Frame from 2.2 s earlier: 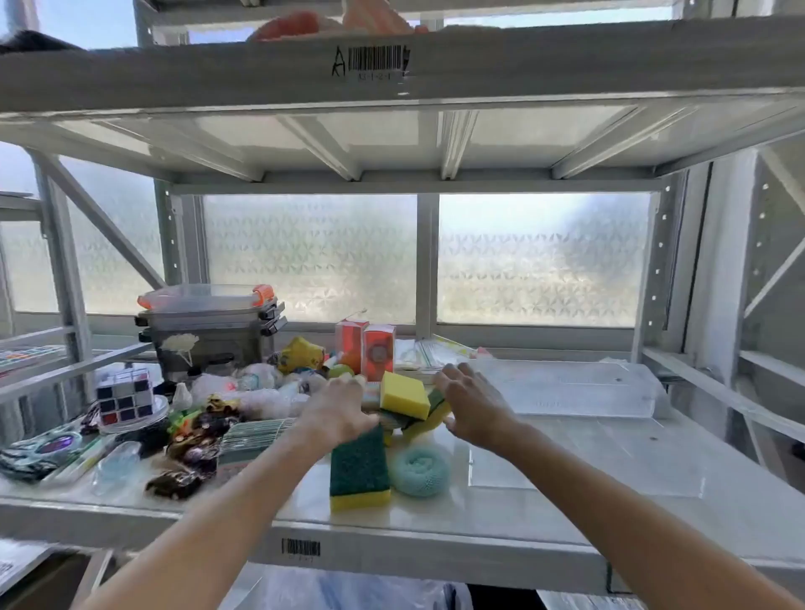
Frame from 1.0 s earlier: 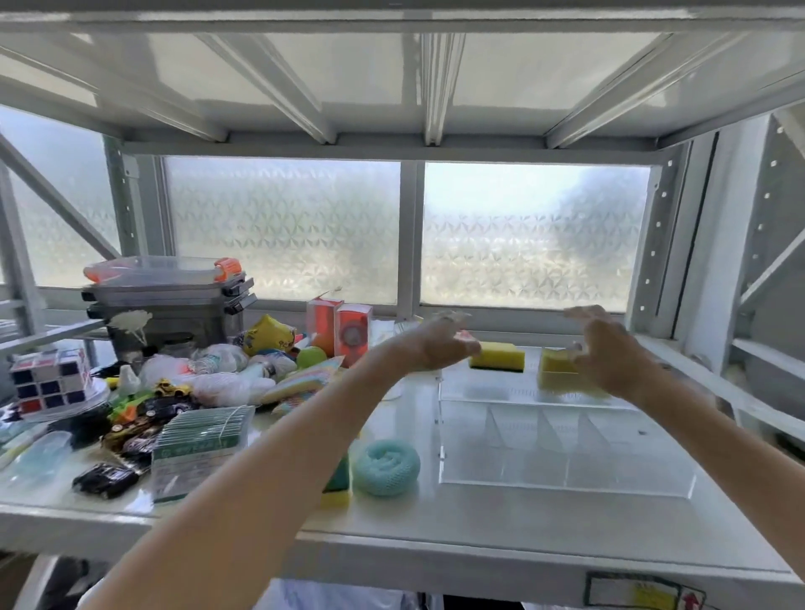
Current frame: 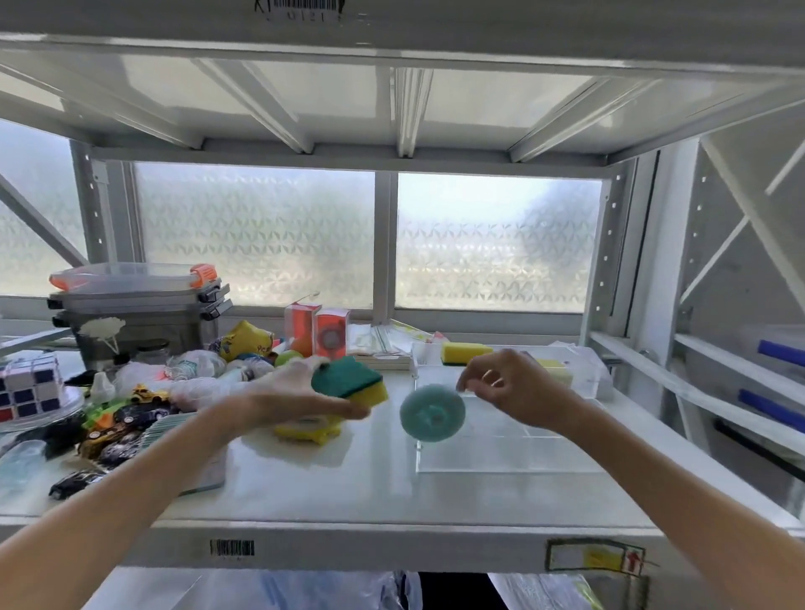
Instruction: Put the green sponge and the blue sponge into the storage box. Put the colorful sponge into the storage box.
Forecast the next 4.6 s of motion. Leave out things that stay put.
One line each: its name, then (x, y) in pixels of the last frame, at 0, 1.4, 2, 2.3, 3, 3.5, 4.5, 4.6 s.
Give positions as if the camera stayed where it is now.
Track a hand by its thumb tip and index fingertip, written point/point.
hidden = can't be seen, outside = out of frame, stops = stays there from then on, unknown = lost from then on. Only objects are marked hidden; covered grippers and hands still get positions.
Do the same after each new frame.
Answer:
green-topped yellow rectangular sponge: (350, 382) (457, 304) (549, 348) (525, 351) stops
round light blue sponge: (433, 414) (583, 402) (572, 416) stops
rainbow striped sponge: (285, 382) (285, 382) (285, 382) (291, 373) (306, 352) (437, 305) (449, 332) (449, 332)
rainbow striped sponge: (327, 395) (327, 395) (327, 395) (327, 395) (319, 384) (462, 325) (464, 339) (464, 339)
left hand: (367, 409)/(345, 371) (472, 318)/(424, 311) (572, 355)/(517, 350) (417, 316)/(390, 312) (296, 350)/(291, 352) (421, 297)/(417, 305) (311, 450)/(307, 403) (303, 463)/(296, 427)
right hand: (466, 384)/(461, 391) (565, 358)/(578, 380) (587, 372)/(594, 408) (525, 339)/(530, 364) (343, 395)/(344, 394) (487, 322)/(488, 320) (337, 454)/(337, 416) (318, 463)/(322, 423)

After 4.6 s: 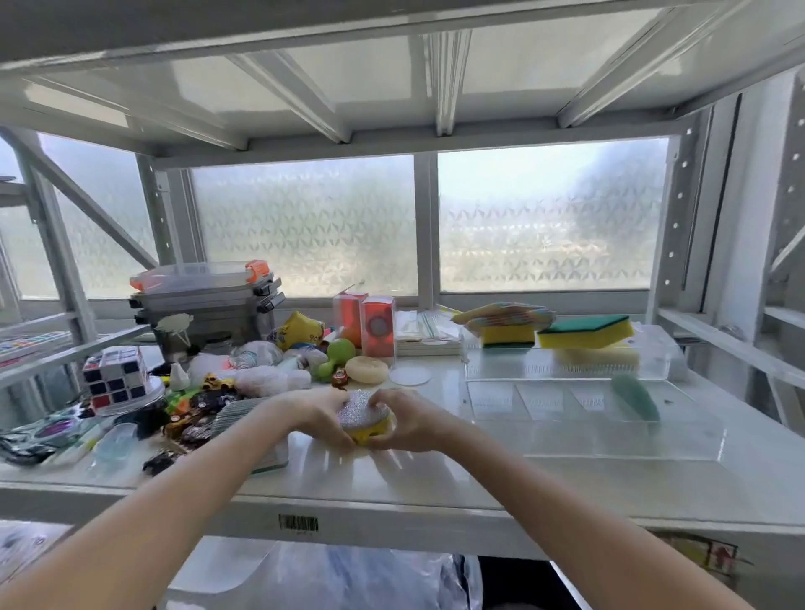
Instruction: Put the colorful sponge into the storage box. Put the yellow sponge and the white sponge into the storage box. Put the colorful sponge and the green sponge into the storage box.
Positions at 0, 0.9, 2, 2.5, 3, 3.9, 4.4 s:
rainbow striped sponge: (498, 312) (498, 312) (498, 312) (498, 312) (498, 312) (527, 322) (524, 315)
rainbow striped sponge: (516, 321) (516, 321) (516, 321) (516, 321) (516, 321) (531, 328) (528, 323)
round yellow and silver sponge: (365, 416) (615, 383) (608, 397) (608, 362) (544, 391) (539, 397) (541, 398)
round off-white sponge: (367, 370) hidden (505, 398) (493, 401) (493, 418) stops
left hand: (358, 447)/(349, 412) (387, 366)/(382, 366) (494, 380)/(481, 382) (487, 388)/(477, 361) (485, 378)/(470, 380) (532, 330)/(517, 323) (520, 317)/(509, 317)
right hand: (372, 447)/(374, 409) (602, 370)/(621, 355) (600, 386)/(620, 362) (605, 351)/(618, 320) (535, 400)/(547, 365) (538, 408)/(546, 391) (543, 389)/(544, 386)

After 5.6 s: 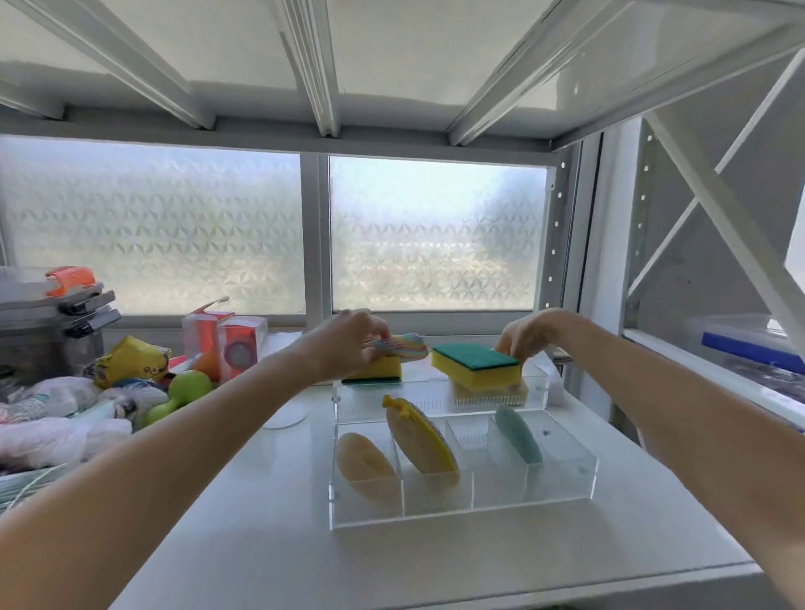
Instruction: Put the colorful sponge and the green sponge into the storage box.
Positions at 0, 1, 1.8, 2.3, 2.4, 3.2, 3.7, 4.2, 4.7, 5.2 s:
yellow rectangular sponge with green pad: (375, 370) (375, 370) (375, 370) (382, 369) (393, 362) (458, 355) (472, 342) (483, 321) (497, 308) (497, 312)
wavy yellow sponge: (488, 392) (517, 330) (479, 443) (470, 438) stops
green-topped yellow rectangular sponge: (475, 366) (475, 366) (475, 366) (475, 366) (475, 366) (523, 373) (519, 367) (519, 352) stops
rainbow striped sponge: (396, 343) (397, 346) (397, 330) (378, 312) (369, 291) (349, 324) (369, 322) (377, 340) (394, 341) (398, 337)
rainbow striped sponge: (400, 353) (401, 356) (397, 343) (362, 346) (363, 333) (369, 365) (370, 366) (426, 371) stops
left hand: (385, 349)/(393, 340) (381, 352)/(392, 341) (373, 333)/(384, 322) (367, 299)/(371, 299) (363, 280)/(361, 284) (341, 317)/(345, 312) (370, 312)/(369, 300) (369, 336)/(378, 322) (377, 324)/(389, 340) (378, 324)/(389, 331)
right hand: (514, 378)/(499, 372) (517, 304)/(513, 303) (447, 415)/(454, 396) (393, 389)/(393, 355) (403, 377)/(407, 357) (480, 369)/(472, 355) (496, 361)/(485, 346) (508, 340)/(495, 321) (521, 328)/(507, 306) (521, 334)/(509, 312)

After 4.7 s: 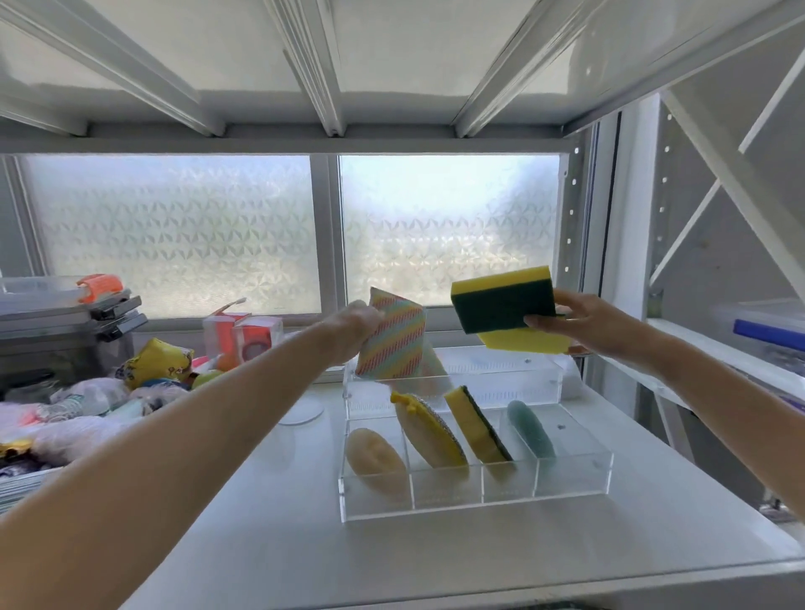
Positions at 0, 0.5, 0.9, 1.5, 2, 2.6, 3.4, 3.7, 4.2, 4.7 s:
yellow rectangular sponge with green pad: (503, 299) (502, 304) (528, 282) (519, 293) (514, 298) (507, 299) (497, 292) (516, 312) (487, 360) (494, 359)
green-topped yellow rectangular sponge: (525, 340) (527, 343) (546, 327) (550, 338) (539, 341) (532, 343) (478, 351) (497, 378) (487, 386) (487, 386)
rainbow striped sponge: (391, 336) (394, 332) (446, 333) (435, 352) (396, 385) stops
rainbow striped sponge: (425, 371) (425, 371) (428, 370) (432, 368) (398, 393) stops
left hand: (385, 320)/(397, 335) (386, 319)/(397, 326) (484, 355)/(404, 311) (413, 376)/(442, 331) (430, 363)/(437, 354) (472, 356)/(447, 382) (465, 344)/(447, 344) (479, 365)/(453, 364) (468, 349)/(445, 360) (504, 347)/(471, 362)
right hand: (529, 320)/(515, 298) (529, 325)/(518, 304) (546, 307)/(540, 287) (543, 315)/(533, 295) (541, 321)/(529, 299) (532, 321)/(525, 299) (512, 308)/(518, 308) (542, 322)/(547, 314) (509, 347)/(524, 351) (496, 406)/(519, 390)

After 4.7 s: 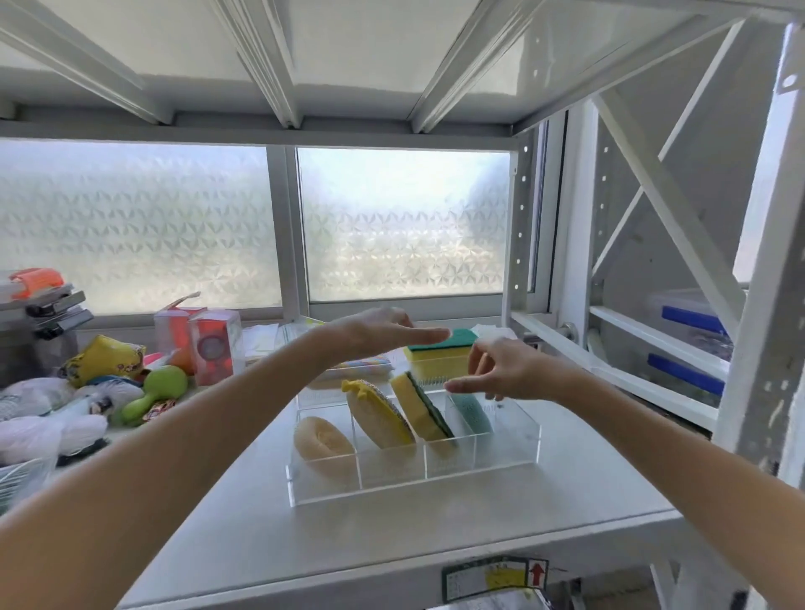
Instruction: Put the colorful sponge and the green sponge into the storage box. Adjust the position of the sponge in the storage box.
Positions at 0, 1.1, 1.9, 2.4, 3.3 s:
wavy yellow sponge: (423, 411) (437, 403) (445, 403) stops
left hand: (450, 332)/(423, 348) (474, 363)/(431, 346) (399, 410)/(380, 383) (346, 387)/(331, 386) (321, 476)/(309, 443)
right hand: (445, 388)/(468, 373) (475, 381)/(471, 376) (444, 399)/(459, 375) (492, 385)/(486, 390) (517, 415)/(510, 403)

